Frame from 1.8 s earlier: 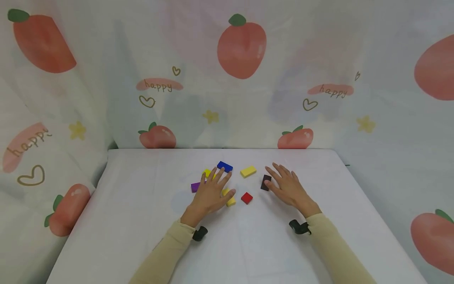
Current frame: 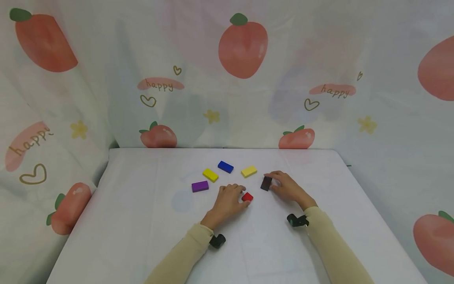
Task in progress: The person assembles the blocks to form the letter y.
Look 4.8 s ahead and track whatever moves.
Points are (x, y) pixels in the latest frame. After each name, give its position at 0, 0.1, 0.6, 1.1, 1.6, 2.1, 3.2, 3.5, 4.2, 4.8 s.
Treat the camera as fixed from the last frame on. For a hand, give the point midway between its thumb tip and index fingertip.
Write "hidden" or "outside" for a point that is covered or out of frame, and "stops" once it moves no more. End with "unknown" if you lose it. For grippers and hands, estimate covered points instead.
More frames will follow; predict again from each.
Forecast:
small red square block: (248, 197) (248, 197) (248, 197) (247, 197) (246, 199) (244, 200) (239, 202) stops
dark brown rectangular block: (266, 183) (266, 183) (265, 184) (266, 185) (265, 188) (261, 192) (249, 195) stops
left hand: (255, 196) (255, 196) (255, 197) (254, 198) (254, 199) (251, 200) (246, 203) stops
right hand: (276, 181) (275, 181) (272, 183) (272, 185) (272, 188) (267, 192) (256, 195) (256, 195) (257, 190) (257, 191)

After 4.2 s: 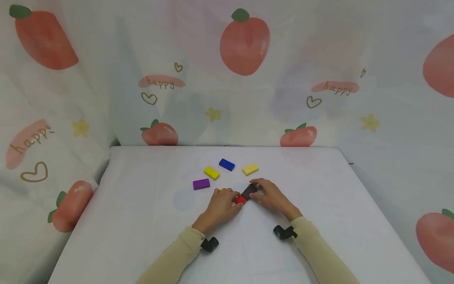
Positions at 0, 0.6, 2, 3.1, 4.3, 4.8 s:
right hand: (258, 188) (258, 189) (257, 189) (259, 185) (261, 168) (257, 169)

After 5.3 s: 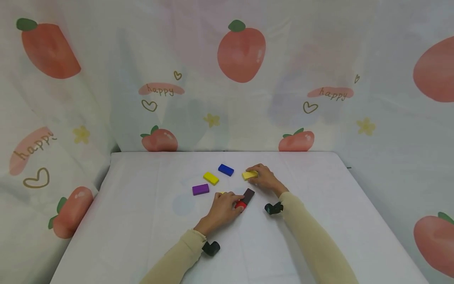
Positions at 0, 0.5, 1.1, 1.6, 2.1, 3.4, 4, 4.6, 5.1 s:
pale yellow rectangular block: (250, 174) (251, 175) (254, 177) (256, 182) (257, 185) (259, 186) (259, 186) stops
right hand: (256, 175) (257, 175) (260, 177) (262, 182) (264, 186) (264, 186) (271, 183) (269, 185) (267, 183)

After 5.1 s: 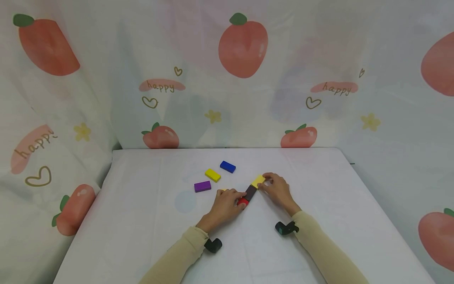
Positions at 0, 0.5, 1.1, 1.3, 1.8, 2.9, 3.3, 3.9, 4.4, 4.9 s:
right hand: (269, 180) (267, 179) (267, 180) (267, 181) (263, 186) (258, 194) stops

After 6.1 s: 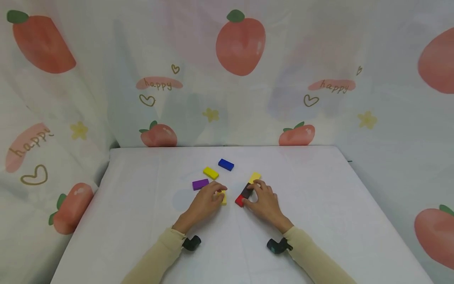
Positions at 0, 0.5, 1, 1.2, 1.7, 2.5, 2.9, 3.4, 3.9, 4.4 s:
pale yellow rectangular block: (223, 197) (223, 197) (223, 196) (222, 196) (220, 196) (221, 197) (220, 196) (221, 192) (224, 190) (228, 189)

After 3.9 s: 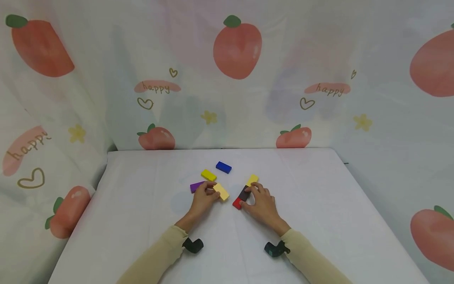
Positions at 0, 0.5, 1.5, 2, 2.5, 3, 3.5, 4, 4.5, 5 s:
left hand: (226, 188) (231, 187) (236, 189) (235, 189) (235, 190) (234, 189) (228, 186) (216, 180) (213, 173) (220, 167)

